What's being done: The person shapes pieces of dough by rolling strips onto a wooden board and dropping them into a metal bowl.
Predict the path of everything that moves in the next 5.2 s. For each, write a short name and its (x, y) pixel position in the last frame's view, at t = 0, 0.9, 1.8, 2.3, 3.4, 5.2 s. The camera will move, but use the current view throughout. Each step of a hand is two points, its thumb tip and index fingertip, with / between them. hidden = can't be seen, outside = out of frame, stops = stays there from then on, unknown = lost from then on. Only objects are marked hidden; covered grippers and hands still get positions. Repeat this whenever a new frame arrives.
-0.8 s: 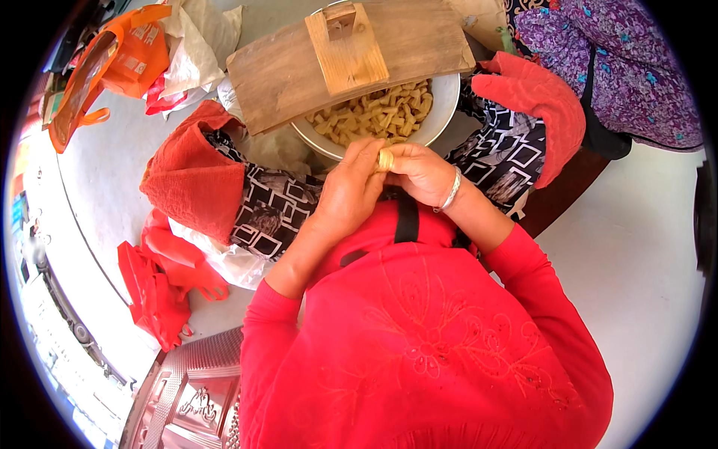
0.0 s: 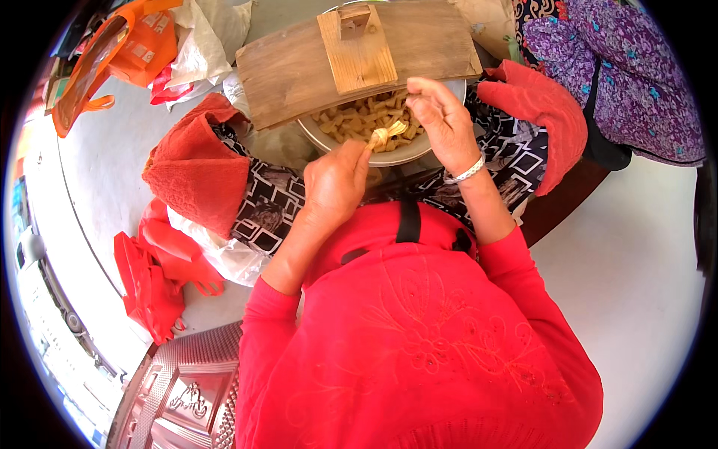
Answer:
pale yellow dough strip: (383, 136) (362, 88) (358, 70) (357, 93) (381, 107) (374, 88)
left hand: (366, 151)/(362, 149) (344, 97)/(349, 115) (337, 73)/(338, 74) (341, 86)/(340, 95) (383, 129)/(383, 127) (352, 99)/(357, 100)
right hand: (412, 104)/(403, 100) (419, 69)/(411, 70) (384, 64)/(380, 64) (386, 78)/(390, 76) (383, 105)/(392, 109) (395, 86)/(389, 88)

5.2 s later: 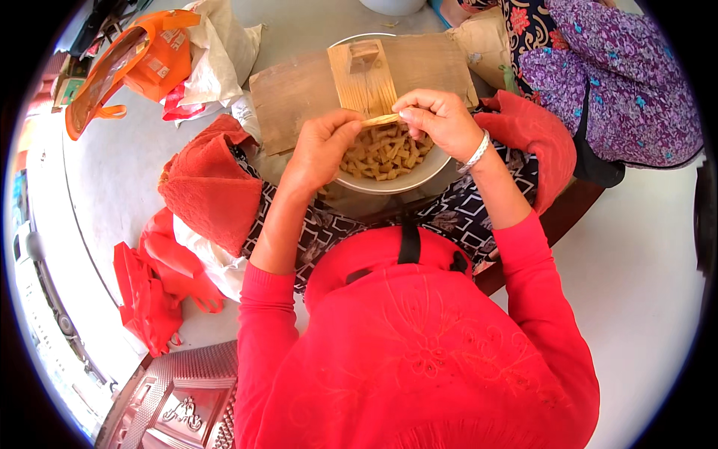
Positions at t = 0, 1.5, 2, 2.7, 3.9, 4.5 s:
pale yellow dough strip: (380, 119) (381, 137) (377, 170) (381, 174) (391, 166) (379, 155)
left hand: (360, 128)/(364, 129) (385, 151)/(391, 155) (384, 189)/(390, 197) (386, 184)/(380, 164) (374, 172)/(375, 167) (350, 162)/(351, 166)
right hand: (400, 117)/(394, 119) (382, 144)/(374, 127) (379, 169)/(385, 170) (379, 171)/(370, 175) (398, 147)/(394, 138) (435, 119)/(423, 114)

